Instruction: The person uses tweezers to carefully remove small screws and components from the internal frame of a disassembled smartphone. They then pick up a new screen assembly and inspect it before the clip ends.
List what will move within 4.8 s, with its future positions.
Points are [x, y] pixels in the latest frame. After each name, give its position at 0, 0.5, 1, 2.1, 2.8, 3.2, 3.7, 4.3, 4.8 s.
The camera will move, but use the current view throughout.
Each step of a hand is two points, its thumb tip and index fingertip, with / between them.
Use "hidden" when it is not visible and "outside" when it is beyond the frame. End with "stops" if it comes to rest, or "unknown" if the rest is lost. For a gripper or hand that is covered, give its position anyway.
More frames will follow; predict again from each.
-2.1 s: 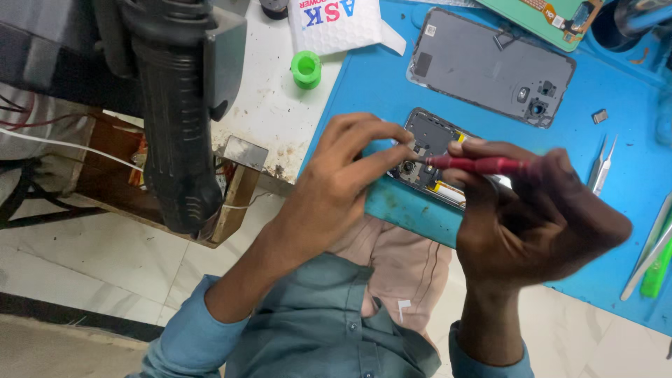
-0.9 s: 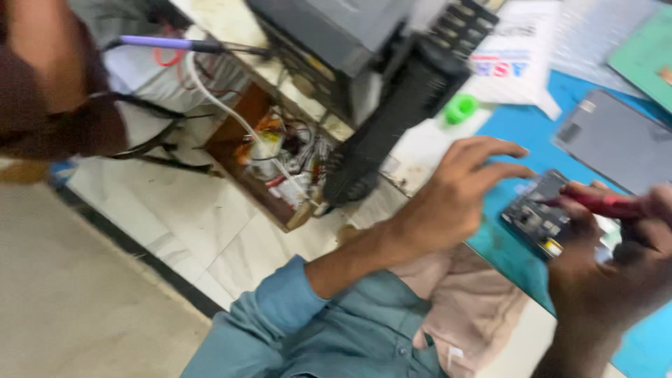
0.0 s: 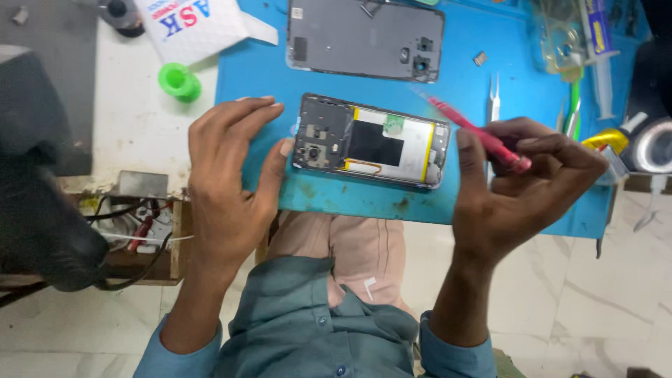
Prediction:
red precision screwdriver: [478, 134] [532, 134] stops
pointed metal tweezers: [495, 105] [488, 118] [484, 181] [458, 247] [470, 228] [460, 229] [467, 232] [472, 231] [468, 220]
opened smartphone with exposed battery: [370, 142] [358, 142] [345, 149] [322, 159] stops
left hand: [286, 149]/[278, 111] [439, 212]/[428, 118] [415, 203]/[422, 138] [389, 226]/[379, 171] [386, 222]/[378, 171] [385, 224]/[378, 173] [385, 225]/[377, 173] [381, 224]/[376, 172] [379, 223]/[377, 173]
right hand: [464, 135]/[526, 144] [482, 142]/[501, 137] [491, 191]/[507, 172] [434, 208]/[440, 198] [438, 199]/[442, 189] [439, 205]/[445, 200] [437, 201]/[441, 191] [440, 200]/[442, 192] [437, 198]/[437, 182]

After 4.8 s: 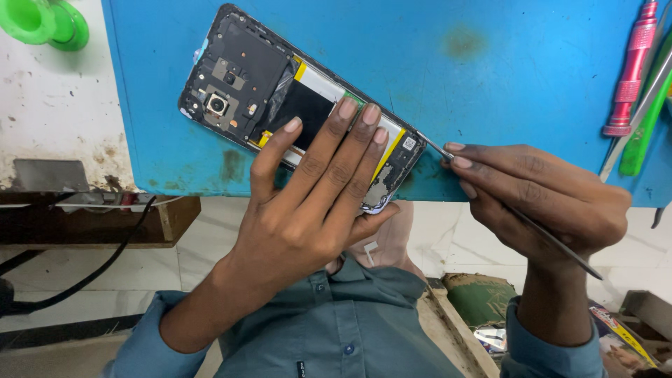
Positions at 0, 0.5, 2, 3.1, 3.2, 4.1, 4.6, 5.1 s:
pointed metal tweezers: [509, 206] [518, 207] [507, 212] [568, 199] [558, 205] [514, 197] [505, 184] [481, 188]
left hand: [383, 205]/[376, 140] [387, 209]/[378, 140] [384, 205]/[373, 140] [419, 127]/[412, 108] [415, 126]/[412, 103] [362, 175]/[359, 157] [363, 172]/[360, 154] [360, 161]/[365, 130]
right hand: [463, 175]/[464, 153] [474, 166]/[479, 153] [461, 165]/[464, 156] [518, 159]/[518, 146] [505, 162]/[509, 151] [457, 168]/[457, 141] [446, 157]/[443, 127] [441, 166]/[440, 142]

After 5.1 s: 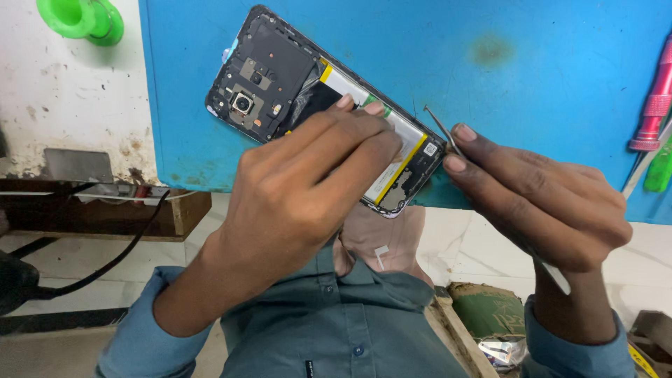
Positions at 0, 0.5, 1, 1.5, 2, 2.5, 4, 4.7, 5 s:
pointed metal tweezers: [496, 200] [536, 219] [538, 218] [530, 208] [517, 204] [500, 196] [528, 223] stops
opened smartphone with exposed battery: [326, 111] [331, 113] [332, 112] [331, 109] [329, 114] [325, 111] [331, 116] [334, 118] [339, 119]
left hand: [379, 168]/[387, 138] [404, 124]/[422, 96] [384, 158]/[395, 123] [358, 179]/[360, 163] [359, 178]/[362, 162] [359, 180]/[364, 157] [412, 105]/[416, 76] [395, 114]/[401, 108] [400, 80]/[390, 89]
right hand: [457, 175]/[457, 152] [475, 171]/[483, 157] [475, 182]/[484, 161] [470, 175]/[478, 153] [461, 166]/[465, 142] [440, 157]/[442, 139] [472, 170]/[476, 157] stops

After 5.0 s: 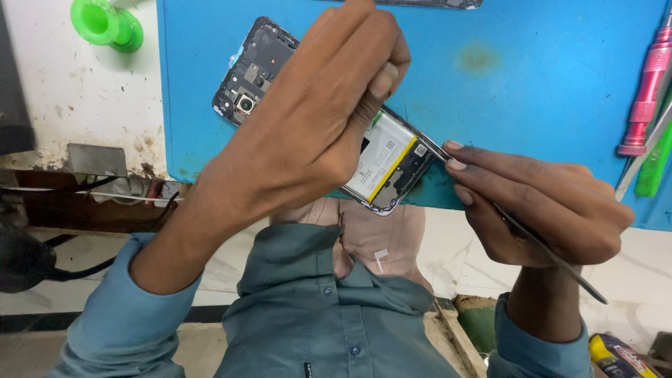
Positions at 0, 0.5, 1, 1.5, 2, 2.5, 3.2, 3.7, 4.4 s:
pointed metal tweezers: [511, 218] [520, 217] [515, 214] [524, 207] [521, 210] [518, 199] [506, 194] [514, 196] [536, 180]
left hand: [381, 80]/[372, 88] [389, 75]/[385, 74] [388, 85]/[395, 68] [385, 85]/[387, 68] [385, 87]/[387, 70] [384, 87]/[385, 70] [385, 88]/[387, 71] [386, 91]/[387, 80] [398, 133]/[397, 107]
right hand: [458, 169]/[462, 157] [463, 170]/[467, 156] [455, 176]/[456, 153] [458, 168]/[463, 145] [456, 168]/[461, 148] [457, 162]/[460, 137] [448, 166]/[446, 136] [452, 170]/[451, 137] [464, 150]/[460, 131]

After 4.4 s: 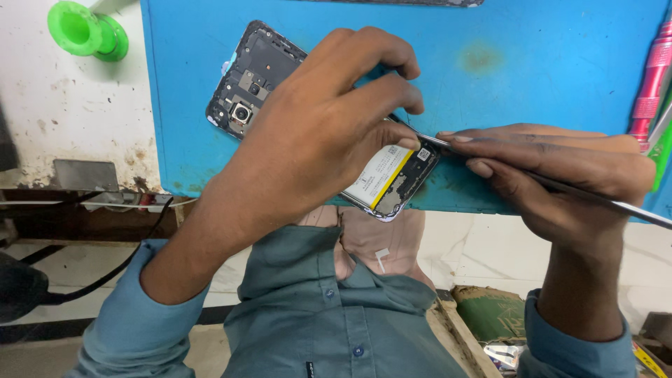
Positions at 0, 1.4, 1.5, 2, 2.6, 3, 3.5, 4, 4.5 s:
pointed metal tweezers: [546, 182] [565, 206] [564, 207] [539, 214] [541, 213] [538, 211] [551, 267] [458, 294] [499, 207]
left hand: [404, 136]/[404, 109] [400, 105]/[404, 102] [393, 106]/[405, 106] [430, 103]/[414, 98] [415, 101]/[413, 95] [420, 111]/[411, 103] [414, 242]/[423, 219] [351, 269]/[343, 261] [323, 287]/[281, 229]
right hand: [471, 152]/[467, 132] [480, 167]/[486, 144] [480, 169]/[486, 146] [469, 172]/[468, 150] [467, 178]/[468, 153] [470, 179]/[470, 153] [492, 241]/[481, 216] [419, 289]/[404, 265] [445, 175]/[453, 149]

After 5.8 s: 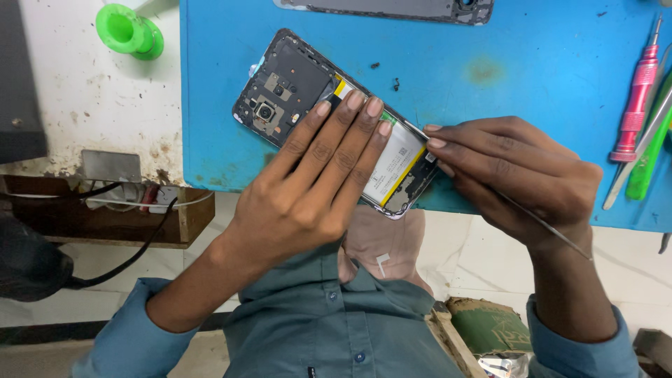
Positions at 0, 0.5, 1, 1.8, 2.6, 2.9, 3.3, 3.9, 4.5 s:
pointed metal tweezers: [499, 193] [467, 209] [478, 206] [513, 206] [508, 181] [485, 179] [506, 184] [499, 186] [507, 185]
left hand: [354, 160]/[381, 124] [356, 160]/[381, 119] [392, 124]/[405, 103] [390, 101]/[399, 103] [368, 174]/[369, 159] [360, 169]/[364, 155] [359, 143]/[373, 121] [358, 162]/[371, 138] [353, 161]/[368, 135]
right hand: [442, 166]/[438, 137] [427, 174]/[422, 153] [432, 172]/[432, 147] [461, 169]/[460, 152] [443, 147]/[439, 128] [425, 153]/[417, 127] [452, 149]/[451, 127] [439, 149]/[434, 131] [446, 144]/[450, 128]

